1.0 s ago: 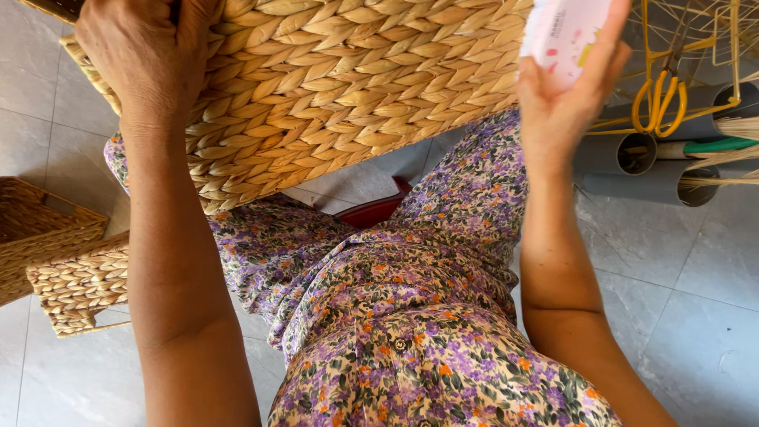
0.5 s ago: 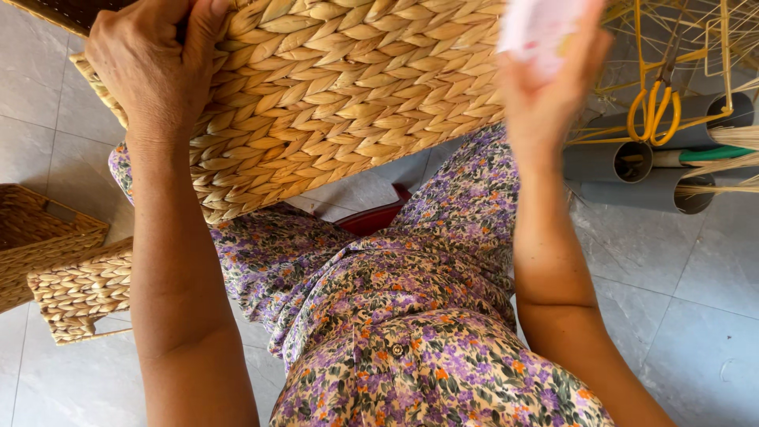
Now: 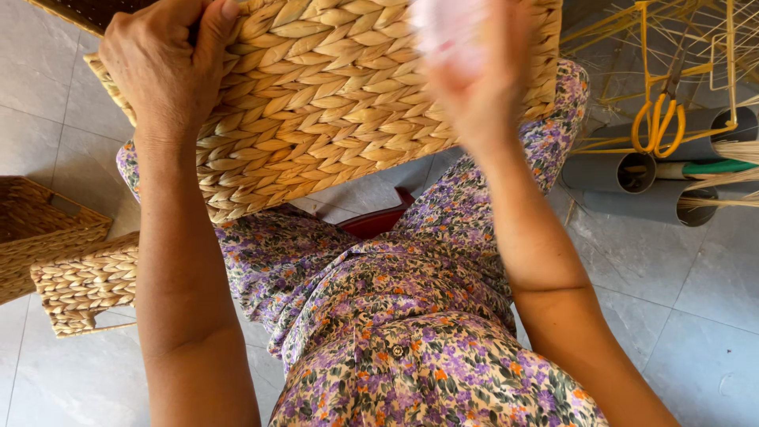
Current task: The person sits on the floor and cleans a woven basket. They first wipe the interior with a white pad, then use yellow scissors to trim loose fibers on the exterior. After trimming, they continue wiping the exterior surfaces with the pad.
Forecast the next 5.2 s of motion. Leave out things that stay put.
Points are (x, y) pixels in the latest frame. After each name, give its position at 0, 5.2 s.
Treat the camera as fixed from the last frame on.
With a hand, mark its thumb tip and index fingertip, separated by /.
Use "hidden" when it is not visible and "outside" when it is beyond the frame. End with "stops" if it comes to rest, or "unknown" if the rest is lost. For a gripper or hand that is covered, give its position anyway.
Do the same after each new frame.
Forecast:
pink oval brush with white bristles: (451, 30) (402, 132)
right hand: (439, 62)/outside (376, 164)/(404, 99)

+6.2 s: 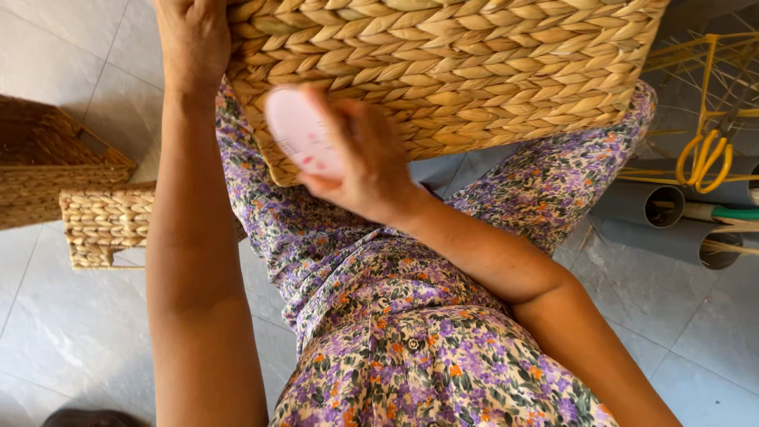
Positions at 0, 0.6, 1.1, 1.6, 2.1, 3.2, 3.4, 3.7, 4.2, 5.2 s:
large rectangular woven basket: hidden (439, 47) (415, 60) (497, 20) (489, 20) (461, 68) (452, 61) (454, 57) (461, 54) (455, 45)
pink oval brush with white bristles: (304, 133) (626, 69) (618, 103) (693, 60) (653, 83) (602, 63) (493, 52) (629, 40) (453, 61) (527, 44)
right hand: (313, 165)/(325, 90) (602, 83)/(678, 56) (604, 119)/(667, 89) (728, 90)/(703, 36) (673, 119)/(672, 63) (530, 100)/(671, 56) (462, 104)/(579, 28) (553, 78)/(705, 29) (422, 99)/(518, 24) (481, 79)/(608, 17)

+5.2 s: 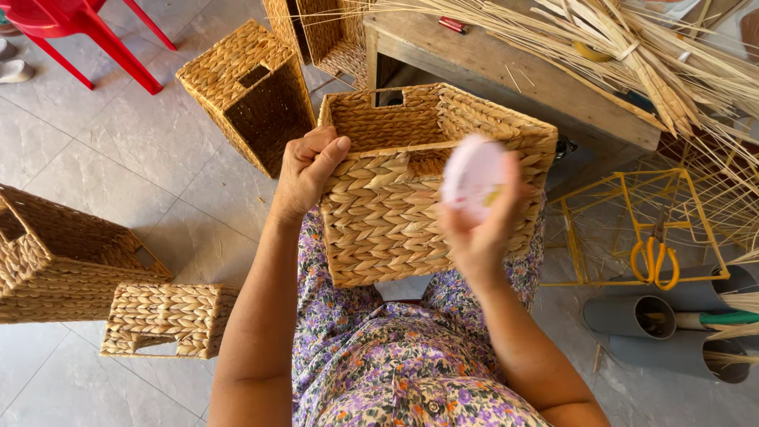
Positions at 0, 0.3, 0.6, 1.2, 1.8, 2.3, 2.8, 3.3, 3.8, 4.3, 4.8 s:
large rectangular woven basket: (429, 180) (428, 182) (424, 183) (425, 183) (428, 187) (447, 186) (439, 183) (442, 172) (442, 173) (434, 189) (426, 194)
pink oval brush with white bristles: (474, 178) (559, 168) (465, 181) (461, 181) (432, 211) (344, 203) (447, 200) (495, 203) (399, 239) (365, 260) (531, 226)
left hand: (345, 139)/(330, 164) (342, 144)/(325, 169) (340, 143)/(326, 169) (334, 144)/(322, 172) (330, 143)/(321, 170) (319, 126)/(336, 161) (334, 122)/(346, 156) (340, 118)/(353, 150) (332, 122)/(346, 155) (320, 121)/(335, 153) (316, 126)/(336, 158)
right hand: (449, 200)/(518, 162) (518, 186)/(596, 154) (444, 204)/(509, 160) (433, 213)/(499, 168) (421, 237)/(479, 195) (338, 234)/(385, 178) (417, 230)/(475, 188) (447, 227)/(516, 187) (385, 271)/(425, 221) (365, 282)/(400, 237) (490, 240)/(563, 215)

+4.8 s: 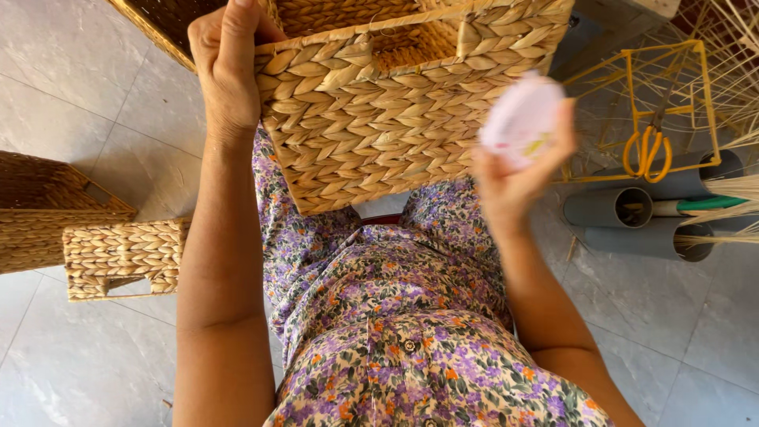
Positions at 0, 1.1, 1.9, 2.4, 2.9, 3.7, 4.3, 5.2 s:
large rectangular woven basket: (397, 89) (414, 74) (409, 67) (409, 73) (410, 62) (411, 64) (416, 66) (420, 81)
pink oval brush with white bristles: (522, 121) (590, 70) (467, 132) (544, 118) (297, 169) (328, 139) (301, 137) (382, 141)
left hand: outside/(278, 47) outside/(297, 42) outside/(294, 39) outside/(294, 43) outside/(288, 38) outside/(289, 38) outside/(294, 35) (255, 5)/(292, 37)
right hand: (474, 142)/(561, 105) (533, 89)/(636, 49) (433, 158)/(507, 116) (497, 137)/(582, 107) (299, 204)/(321, 139) (331, 170)/(367, 106) (300, 180)/(335, 108) (367, 179)/(412, 126)

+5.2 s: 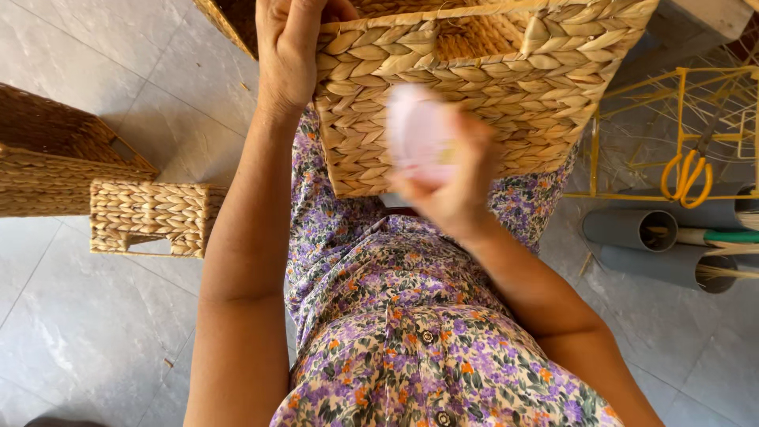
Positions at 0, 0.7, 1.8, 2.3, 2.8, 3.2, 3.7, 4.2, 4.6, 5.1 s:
large rectangular woven basket: (468, 77) (468, 56) (466, 56) (466, 55) (464, 56) (468, 54) (470, 59) (469, 60) (468, 62) (461, 62)
pink oval brush with white bristles: (421, 134) (428, 152) (517, 117) (625, 87) (530, 74) (475, 97) (586, 101) (360, 155) (560, 128) (512, 142)
left hand: outside/(345, 16) outside/(353, 16) outside/(357, 17) outside/(362, 18) outside/(354, 21) outside/(361, 16) outside/(363, 20) outside/(348, 19) outside/(356, 19) outside/(349, 20)
right hand: (399, 170)/(456, 122) (407, 179)/(449, 131) (480, 140)/(566, 105) (559, 108)/(670, 76) (492, 113)/(591, 58) (430, 130)/(519, 85) (534, 124)/(635, 92) (357, 185)/(393, 130) (507, 147)/(599, 119) (480, 162)/(555, 130)

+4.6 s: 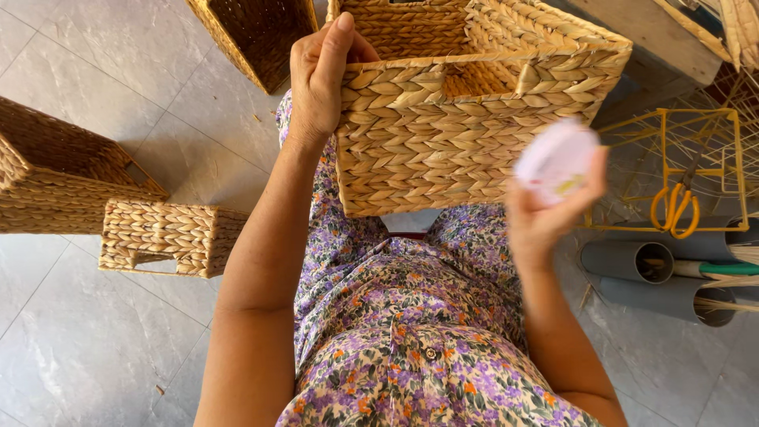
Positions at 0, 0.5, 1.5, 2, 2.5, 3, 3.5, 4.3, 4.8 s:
large rectangular woven basket: (468, 101) (462, 100) (384, 91) (359, 76) (461, 94) (446, 114) (433, 124) (438, 120) (414, 124)
pink oval brush with white bristles: (555, 161) (510, 173) (551, 186) (617, 130) (637, 132) (602, 151) (283, 120) (285, 85) (610, 86)
left hand: (339, 22)/(367, 62) (340, 26)/(361, 63) (526, 11)/(485, 16) outside/(226, 37) outside/(305, 28) (308, 14)/(322, 43) (276, 20)/(292, 49) (247, 11)/(289, 48) (253, 14)/(292, 48)
right hand: (506, 178)/(591, 154) (480, 191)/(550, 163) (551, 201)/(586, 167) (627, 144)/(641, 109) (659, 143)/(662, 99) (605, 157)/(642, 125) (298, 153)/(307, 86) (293, 124)/(323, 54) (565, 105)/(654, 70)

